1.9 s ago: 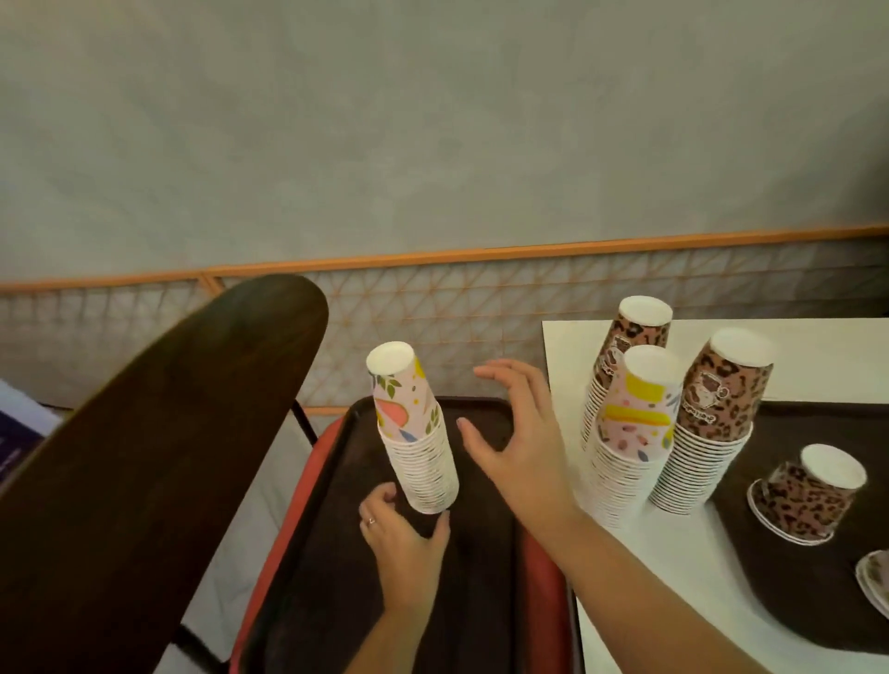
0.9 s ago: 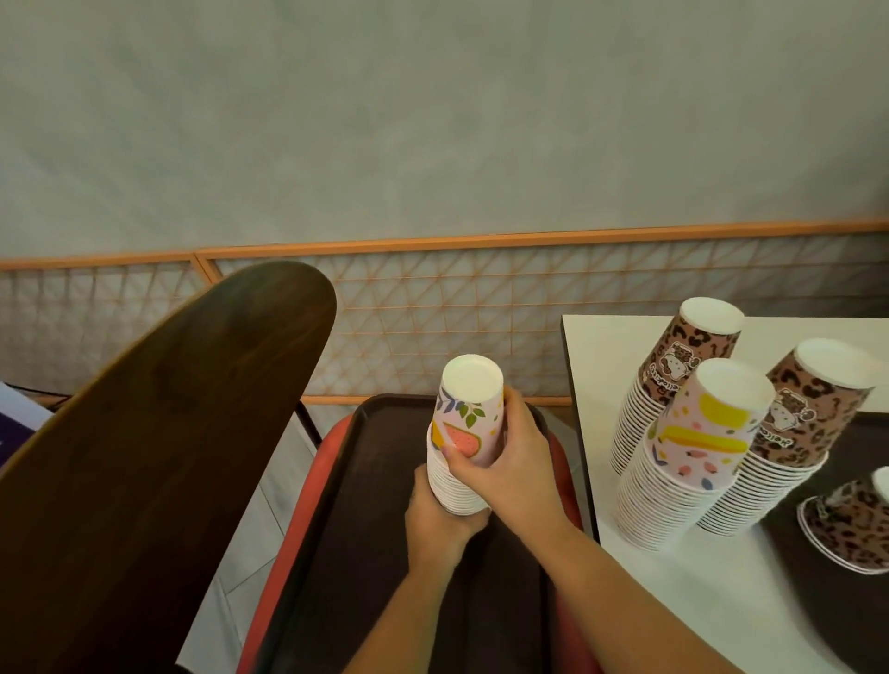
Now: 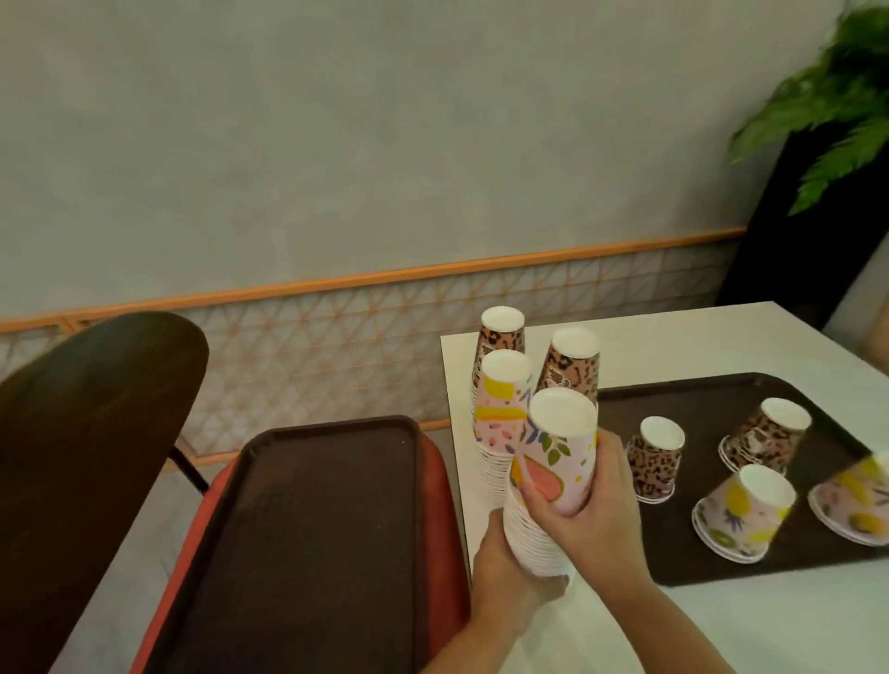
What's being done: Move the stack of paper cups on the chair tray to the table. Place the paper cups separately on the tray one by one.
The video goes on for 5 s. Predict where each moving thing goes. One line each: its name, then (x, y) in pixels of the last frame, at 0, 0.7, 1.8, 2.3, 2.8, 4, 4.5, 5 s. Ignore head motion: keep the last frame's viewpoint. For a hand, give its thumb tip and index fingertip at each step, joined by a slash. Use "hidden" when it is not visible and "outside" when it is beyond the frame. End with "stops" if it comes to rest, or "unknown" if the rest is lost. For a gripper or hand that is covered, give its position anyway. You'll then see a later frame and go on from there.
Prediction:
stack of small pink fruit-print paper cups: (550, 479) (591, 464) (609, 468) stops
stack of large pink fruit-print paper cups: (500, 417) (500, 417) (495, 442) (563, 566) (720, 583) outside outside outside
left hand: (566, 585)/(533, 513) (597, 556)/(567, 489) (548, 504)/(510, 445) outside/(592, 599) outside/(657, 602) outside/(888, 527) outside/(883, 513) outside/(866, 521)
right hand: (516, 486)/(562, 429) (570, 465)/(603, 412) (475, 439)/(518, 387) (535, 594)/(594, 495) (746, 588)/(765, 504) outside outside outside

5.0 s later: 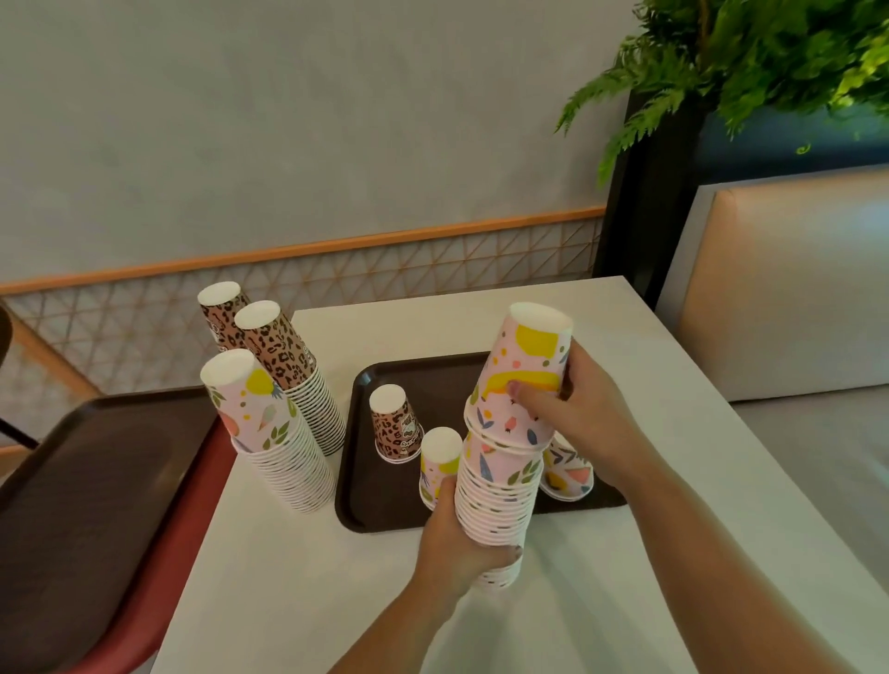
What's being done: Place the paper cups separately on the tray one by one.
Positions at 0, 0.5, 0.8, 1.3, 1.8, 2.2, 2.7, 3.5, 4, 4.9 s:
stack of large pink fruit-print paper cups: (497, 493) (490, 464) (494, 464) (501, 466) (501, 489) (501, 469) (507, 463) (510, 474) (510, 470) (506, 491)
few pink fruit-print paper cups: (520, 375) (579, 387) (577, 440) (574, 454) (574, 454) (574, 454) hidden hidden hidden hidden
few pink fruit-print paper cups: hidden hidden hidden hidden (549, 372) (606, 370) (575, 446) (575, 446) hidden hidden
few pink fruit-print paper cups: hidden hidden hidden hidden hidden hidden hidden (588, 357) (578, 444) (578, 444)
left hand: (531, 556)/(487, 476) (523, 549)/(478, 476) (530, 549)/(482, 475) (534, 549)/(488, 473) (532, 553)/(491, 482) (531, 546)/(488, 473) (538, 537)/(489, 458) (539, 544)/(494, 468) (539, 540)/(493, 465) (540, 540)/(500, 473)
right hand: (504, 384)/(519, 343) (558, 390)/(590, 358) (555, 442)/(590, 405) (486, 430)/(510, 378) (543, 357)/(552, 340) (588, 357)/(625, 339) (554, 383)/(584, 341) (588, 342)/(584, 338) (566, 392)/(618, 340) (558, 358)/(568, 351)

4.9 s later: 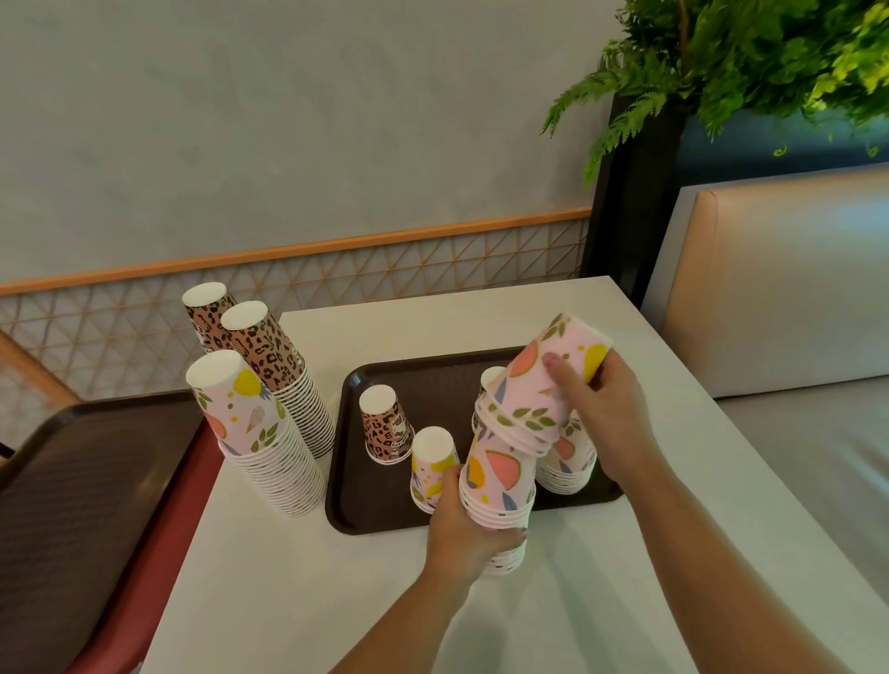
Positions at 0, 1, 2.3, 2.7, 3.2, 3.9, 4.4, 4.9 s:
stack of large pink fruit-print paper cups: (497, 489) (501, 465) (497, 470) (497, 458) (498, 494) (494, 462) (498, 447) (500, 490)
few pink fruit-print paper cups: (542, 385) (576, 401) hidden hidden hidden hidden hidden hidden
few pink fruit-print paper cups: hidden hidden hidden hidden (523, 401) (578, 397) stops
left hand: (531, 537)/(491, 471) (536, 523)/(492, 457) (531, 526)/(487, 463) (534, 511)/(485, 452) (539, 515)/(487, 455) (528, 506)/(481, 449) (538, 499)/(483, 435) (541, 499)/(489, 437)
right hand: (547, 356)/(556, 348) (492, 426)/(523, 351) (551, 378)/(599, 330) (480, 440)/(505, 364) (507, 391)/(530, 357) (541, 362)/(609, 300) (472, 424)/(505, 368) (490, 398)/(524, 354)

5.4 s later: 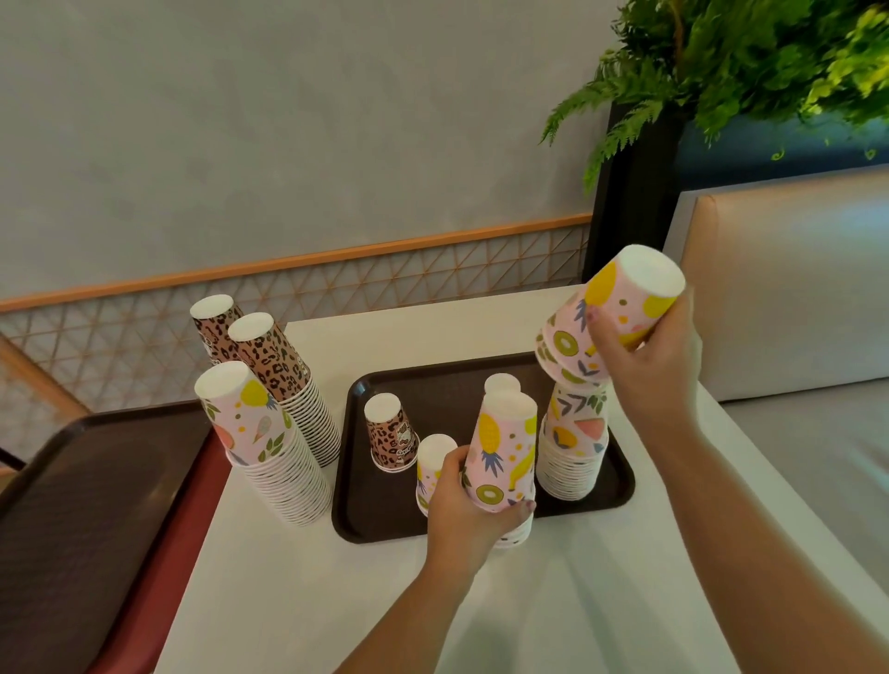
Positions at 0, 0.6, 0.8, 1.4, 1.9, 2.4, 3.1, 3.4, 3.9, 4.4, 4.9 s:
stack of large pink fruit-print paper cups: (500, 464) (509, 451) (507, 446) (515, 486) (508, 450) (503, 436) (518, 451) (505, 436) (522, 307) (592, 327) (588, 371)
few pink fruit-print paper cups: (608, 317) (586, 392) (586, 392) (586, 392) (586, 392) hidden hidden hidden hidden hidden hidden
few pink fruit-print paper cups: hidden hidden hidden (528, 398) (593, 347) (582, 398) (582, 398) (582, 398) hidden hidden hidden
pink fruit-print paper cup: hidden hidden hidden hidden hidden hidden (571, 327) (612, 293) (591, 378) hidden hidden
left hand: (534, 505)/(486, 450) (545, 494)/(492, 437) (543, 485)/(493, 428) (553, 510)/(502, 444) (545, 499)/(494, 443) (541, 484)/(491, 431) (554, 505)/(506, 442) (543, 491)/(499, 436) (569, 370)/(512, 321) (620, 378)/(574, 325) (614, 414)/(574, 364)
right hand: (587, 309)/(637, 273) (513, 393)/(556, 327) (479, 436)/(512, 359) (505, 395)/(534, 362) (562, 346)/(612, 303) (479, 418)/(516, 344) (534, 329)/(580, 289) (568, 302)/(626, 255) (606, 318)/(634, 271) (573, 352)/(600, 295) (567, 400)/(592, 347)

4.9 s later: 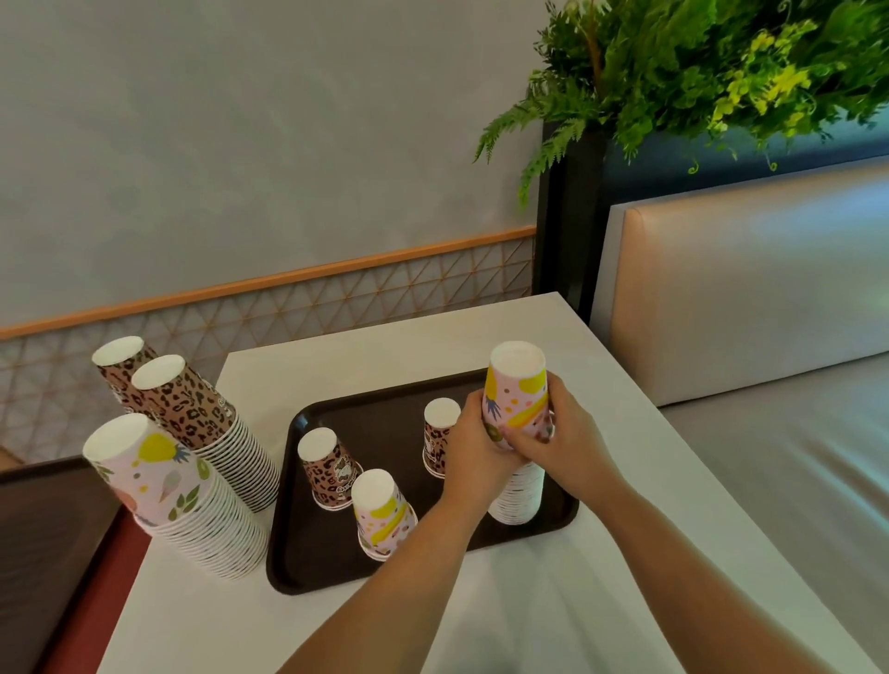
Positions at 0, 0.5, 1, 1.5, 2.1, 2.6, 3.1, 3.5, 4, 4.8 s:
stack of small pink fruit-print paper cups: (174, 496) (174, 496) (174, 496) (160, 484) (117, 461) (118, 458) (113, 470) stops
stack of large leopard-print paper cups: (207, 431) (207, 431) (207, 431) (207, 431) (207, 427) (225, 426) (235, 425) (237, 429) (257, 418) (234, 425)
left hand: (544, 438)/(504, 388) (455, 482)/(427, 426) (196, 474)/(110, 439) (200, 467)/(136, 436) (170, 463)/(103, 431) (175, 491)/(100, 449) (238, 553)/(220, 536) (248, 529)/(237, 512) (245, 506)/(231, 483) (288, 536)/(245, 466)
right hand: (496, 428)/(519, 370) (468, 419)/(526, 358) (264, 472)/(279, 428) (216, 481)/(228, 431) (173, 466)/(233, 398) (194, 487)/(245, 422) (206, 488)/(243, 422) (204, 494)/(248, 425) (210, 491)/(253, 428) (153, 477)/(223, 388)

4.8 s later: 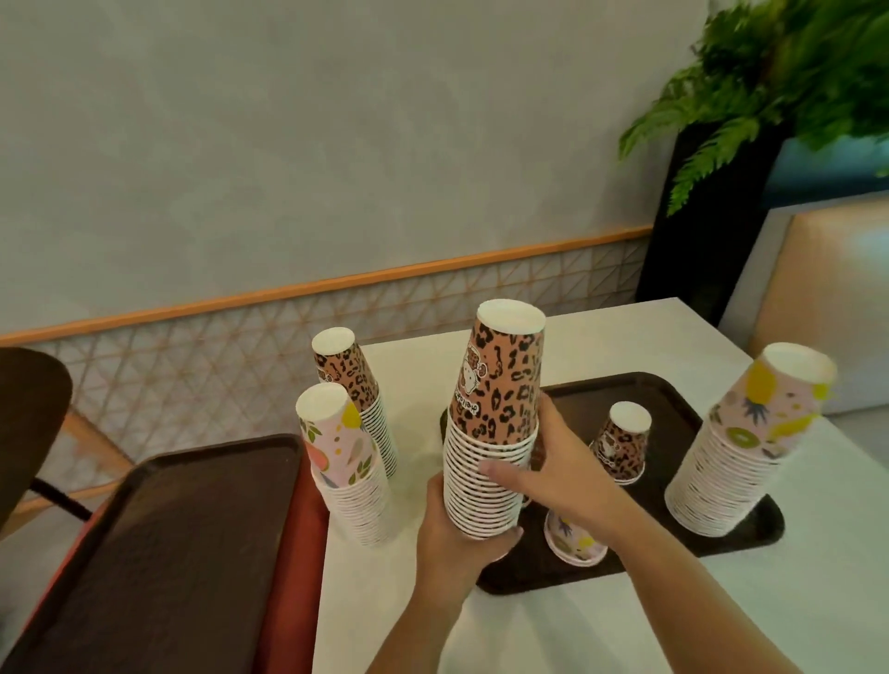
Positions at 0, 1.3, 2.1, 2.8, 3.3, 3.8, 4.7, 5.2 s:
stack of large leopard-print paper cups: (493, 420) (559, 459) (537, 457) (536, 511) (526, 466) (526, 460) (538, 469) (535, 461)
few leopard-print paper cups: hidden (659, 302) (639, 409) (639, 409) (639, 409) hidden hidden hidden
few leopard-print paper cups: hidden hidden hidden (557, 405) (653, 335) (630, 424) stops
few leopard-print paper cups: hidden hidden hidden hidden hidden hidden (624, 342) (640, 370)
left hand: (525, 535)/(468, 462) (605, 555)/(536, 468) (585, 538)/(522, 473) (579, 563)/(522, 483) (565, 553)/(514, 480) (565, 542)/(511, 470) (572, 550)/(512, 470) (575, 540)/(516, 467)
right hand: (474, 470)/(499, 382) (653, 281)/(649, 274) (604, 377)/(651, 352) (535, 401)/(550, 356) (628, 326)/(676, 302) (597, 353)/(629, 321) (607, 337)/(624, 319) (615, 367)/(662, 332)

